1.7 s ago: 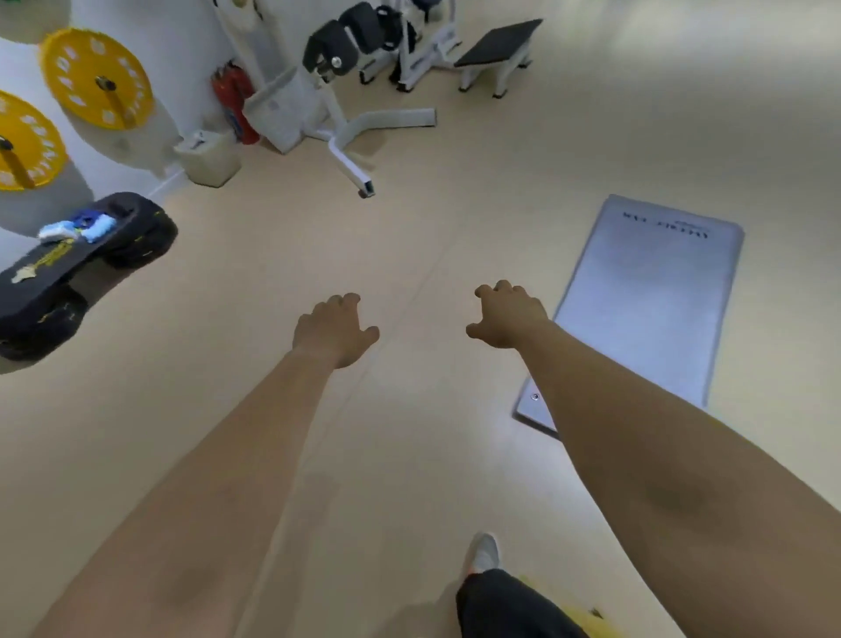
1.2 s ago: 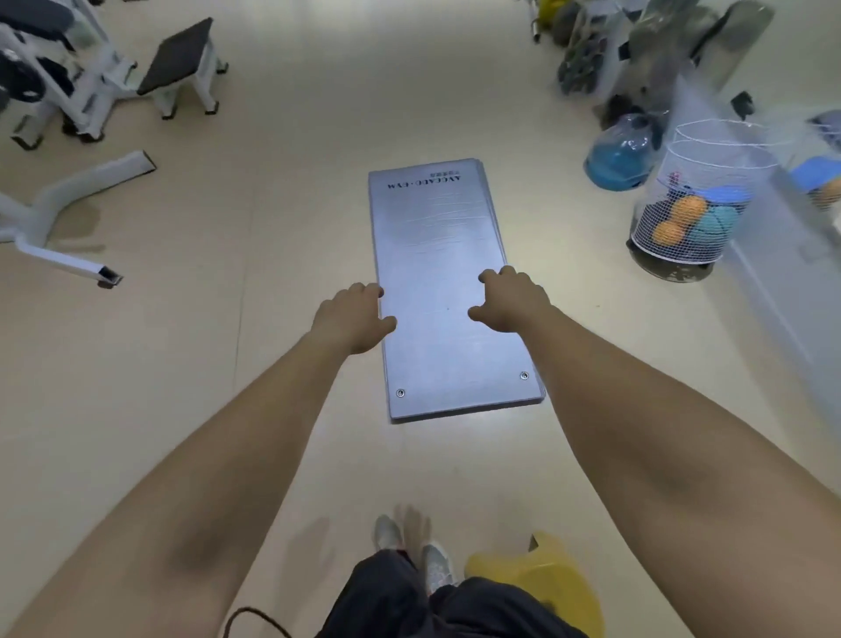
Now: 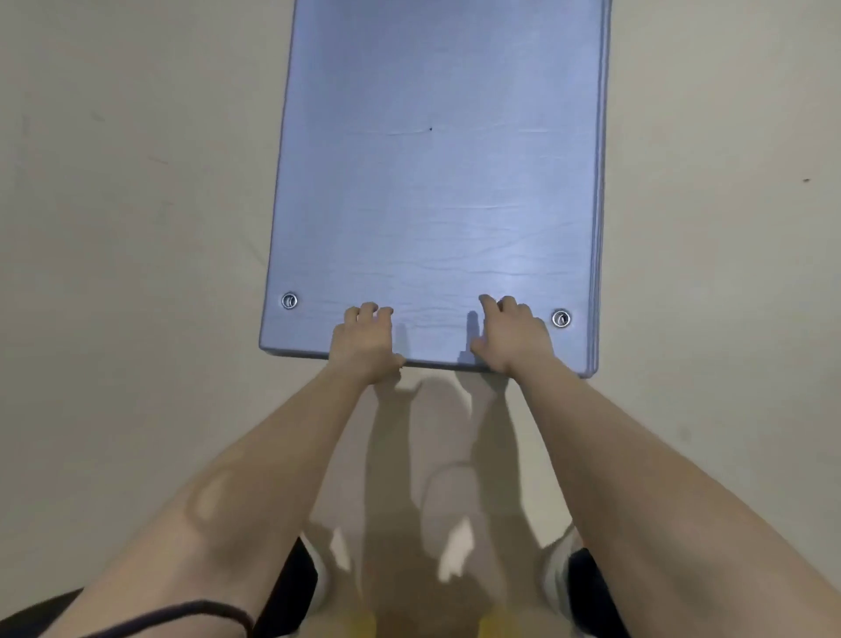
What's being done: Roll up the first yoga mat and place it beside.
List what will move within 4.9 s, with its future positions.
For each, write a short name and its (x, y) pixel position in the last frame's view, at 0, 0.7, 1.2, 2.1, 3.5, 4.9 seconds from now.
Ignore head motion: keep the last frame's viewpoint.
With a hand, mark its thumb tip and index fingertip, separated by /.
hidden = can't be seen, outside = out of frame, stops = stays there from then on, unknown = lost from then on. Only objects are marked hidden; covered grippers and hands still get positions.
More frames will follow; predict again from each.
blue-gray yoga mat with black underside: (436, 158) (422, 193) (426, 176) (424, 188) (431, 217) (435, 206)
left hand: (394, 355)/(386, 313) (368, 356)/(377, 351) (377, 314)/(377, 315) (391, 341)/(377, 297) (408, 353)/(393, 308) (408, 331)/(394, 283)
right hand: (476, 338)/(486, 303) (465, 351)/(465, 345) (456, 317)/(473, 329) (449, 336)/(475, 306) (447, 359)/(466, 306) (453, 346)/(466, 278)

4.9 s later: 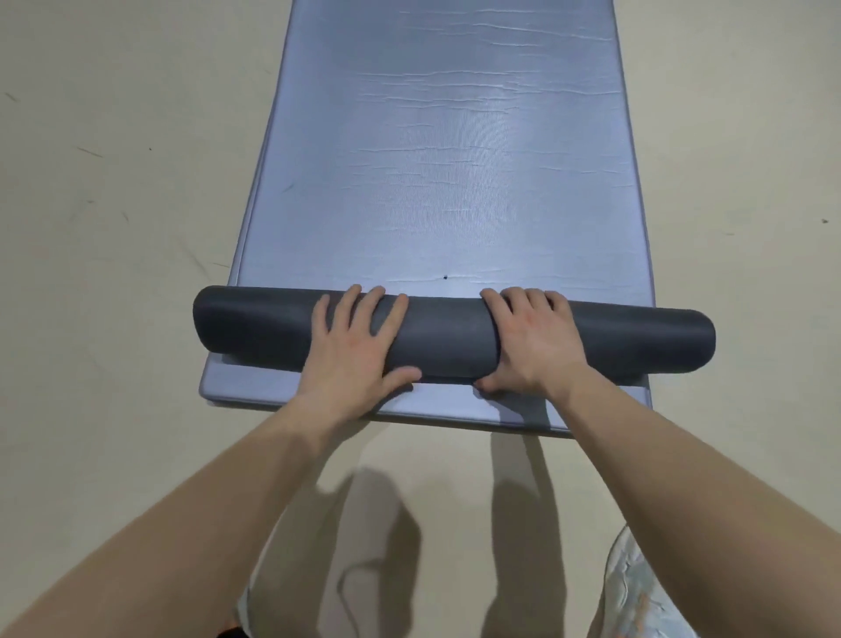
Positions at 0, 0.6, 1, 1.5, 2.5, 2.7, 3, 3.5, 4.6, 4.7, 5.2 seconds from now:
blue-gray yoga mat with black underside: (449, 204) (451, 206) (455, 200) (459, 200) (461, 202) (461, 220) (462, 209) (461, 195) (457, 220) (461, 220) (476, 252)
left hand: (413, 363)/(394, 298) (393, 421)/(408, 354) (409, 377)/(399, 312) (395, 389)/(385, 312) (401, 383)/(395, 310) (402, 420)/(398, 347) (415, 396)/(401, 314) (400, 373)/(389, 272) (426, 365)/(408, 267) (427, 365)/(404, 278) (427, 401)/(401, 300)
right hand: (474, 385)/(489, 294) (511, 426)/(504, 356) (486, 387)/(495, 303) (499, 391)/(505, 332) (506, 387)/(497, 311) (509, 421)/(507, 340) (498, 393)/(493, 309) (500, 361)/(497, 266) (506, 365)/(509, 279) (508, 361)/(510, 282) (501, 410)/(512, 311)

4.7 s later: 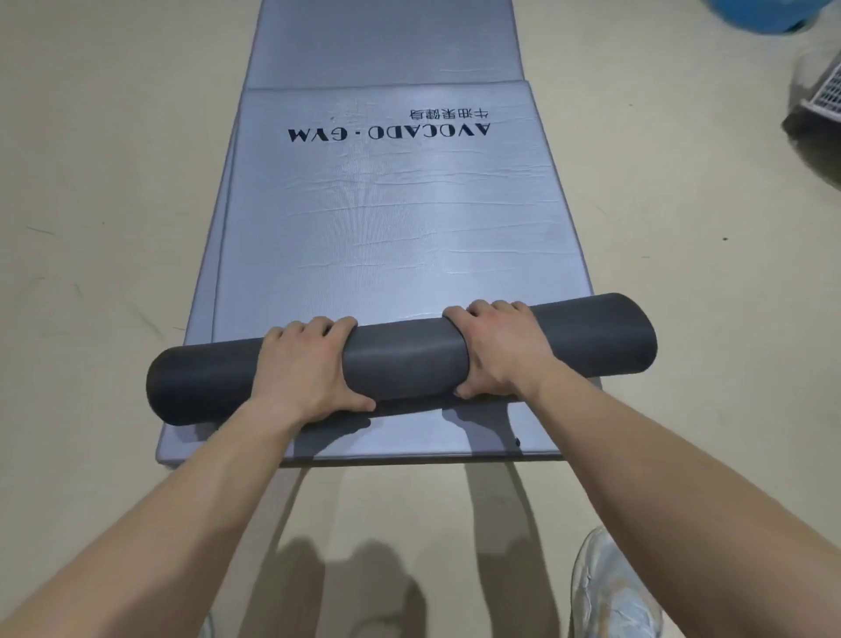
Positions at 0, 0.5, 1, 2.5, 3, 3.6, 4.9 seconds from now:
blue-gray yoga mat with black underside: (397, 270) (411, 299) (405, 277) (418, 292) (424, 365) (422, 334) (417, 326)
left hand: (377, 408)/(350, 327) (377, 443)/(348, 348) (369, 412)/(341, 315) (363, 384)/(349, 290) (357, 453)/(353, 344) (368, 405)/(355, 311) (394, 351)/(353, 301)
right hand: (454, 396)/(450, 321) (450, 444)/(451, 349) (457, 402)/(453, 305) (476, 381)/(460, 286) (478, 480)/(462, 362) (463, 400)/(450, 304) (480, 368)/(447, 279)

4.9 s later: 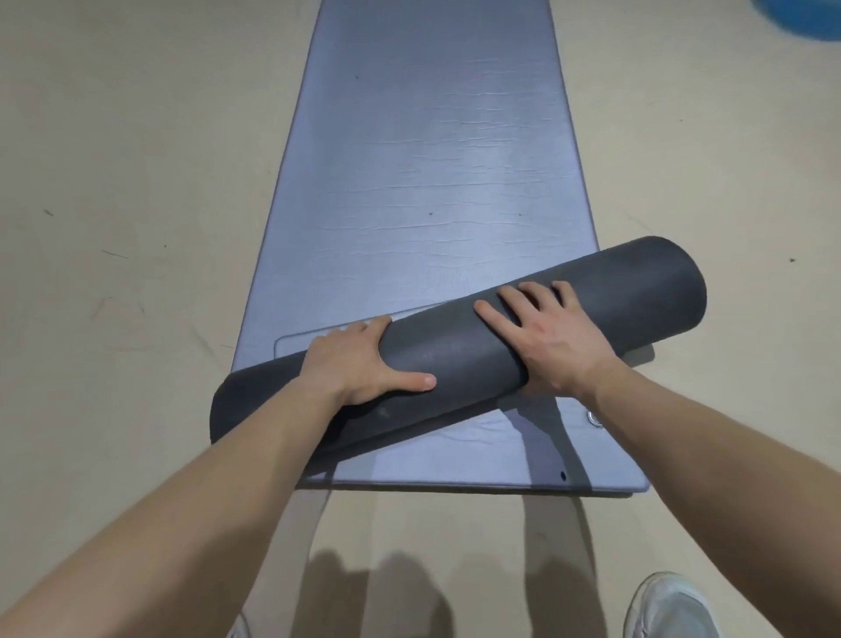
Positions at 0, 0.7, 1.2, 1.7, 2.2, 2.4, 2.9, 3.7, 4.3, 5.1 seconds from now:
blue-gray yoga mat with black underside: (460, 353) (648, 399) (834, 324) outside outside outside (837, 240) outside outside outside
left hand: (439, 379)/(396, 325) (665, 397)/(583, 390) (837, 340)/(774, 353) outside/(830, 162) (809, 201)/(800, 192) (795, 159)/(780, 156) (788, 166)/(770, 175) (817, 210)/(807, 215) outside/(839, 250) outside
right hand: (524, 396)/(491, 305) (655, 363)/(667, 357) (810, 292)/(833, 279) (840, 285)/outside (840, 226)/(831, 250) (828, 233)/(831, 251) (793, 206)/(801, 218) outside outside outside

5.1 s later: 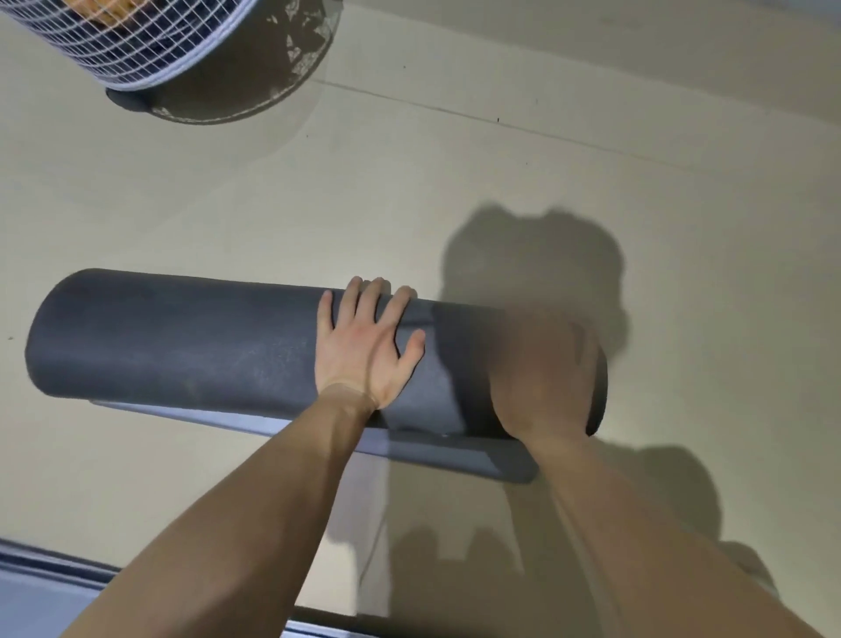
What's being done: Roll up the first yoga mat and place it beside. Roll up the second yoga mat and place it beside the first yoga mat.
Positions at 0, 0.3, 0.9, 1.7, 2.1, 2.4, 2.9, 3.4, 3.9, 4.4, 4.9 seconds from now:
blue-gray yoga mat with black underside: (315, 362) (321, 352) (315, 370) (324, 414) (359, 521) outside stops
blue-gray yoga mat with black underside: (33, 602) (33, 602) (33, 602) (33, 602) (33, 602) (33, 602) (33, 602) outside outside outside outside
left hand: (411, 329)/(397, 294) (455, 338)/(443, 294) (364, 326)/(356, 279) (293, 344)/(263, 301) (309, 621)/(255, 583) outside outside outside outside outside outside
right hand: (487, 347)/(509, 311) (503, 344)/(524, 311) (419, 331)/(437, 293) (369, 373)/(361, 314) (352, 441)/(335, 396) outside outside outside outside outside outside

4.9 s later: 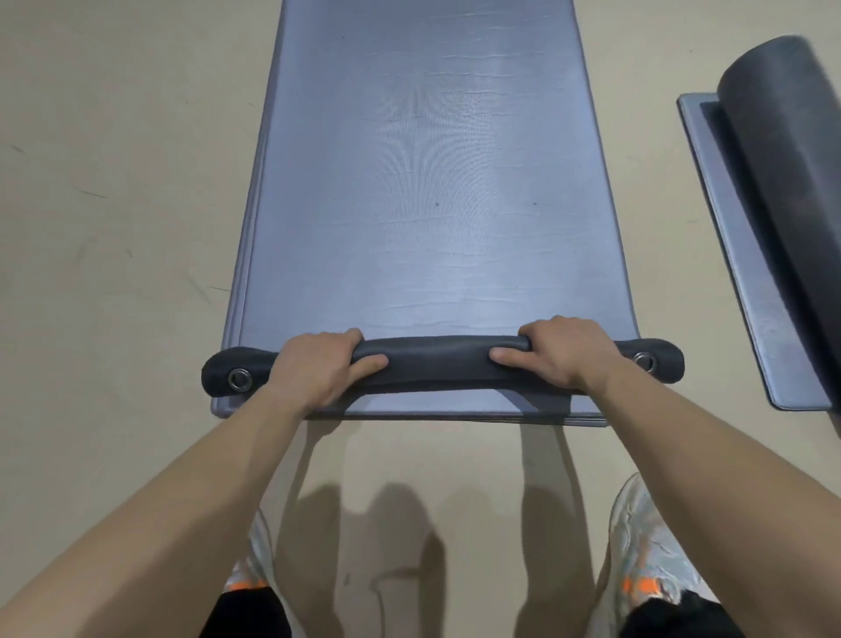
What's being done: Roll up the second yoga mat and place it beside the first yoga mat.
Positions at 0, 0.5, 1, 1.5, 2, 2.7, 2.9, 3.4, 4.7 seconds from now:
blue-gray yoga mat with black underside: (434, 204) (435, 208) (433, 199) (431, 211) (431, 196) (423, 213) (420, 210) (419, 201) (412, 205)
left hand: (383, 354)/(349, 353) (391, 307)/(366, 307) (393, 358)/(382, 308) (398, 387)/(385, 326) (387, 281)/(381, 280) (389, 402)/(392, 344) (391, 404)/(390, 347) (392, 352)/(378, 282) (398, 368)/(375, 300)
right hand: (492, 351)/(538, 359) (467, 380)/(504, 308) (466, 362)/(495, 308) (469, 390)/(487, 334) (448, 351)/(487, 285) (480, 394)/(462, 342) (481, 411)/(479, 335) (483, 378)/(484, 284) (471, 367)/(476, 274)

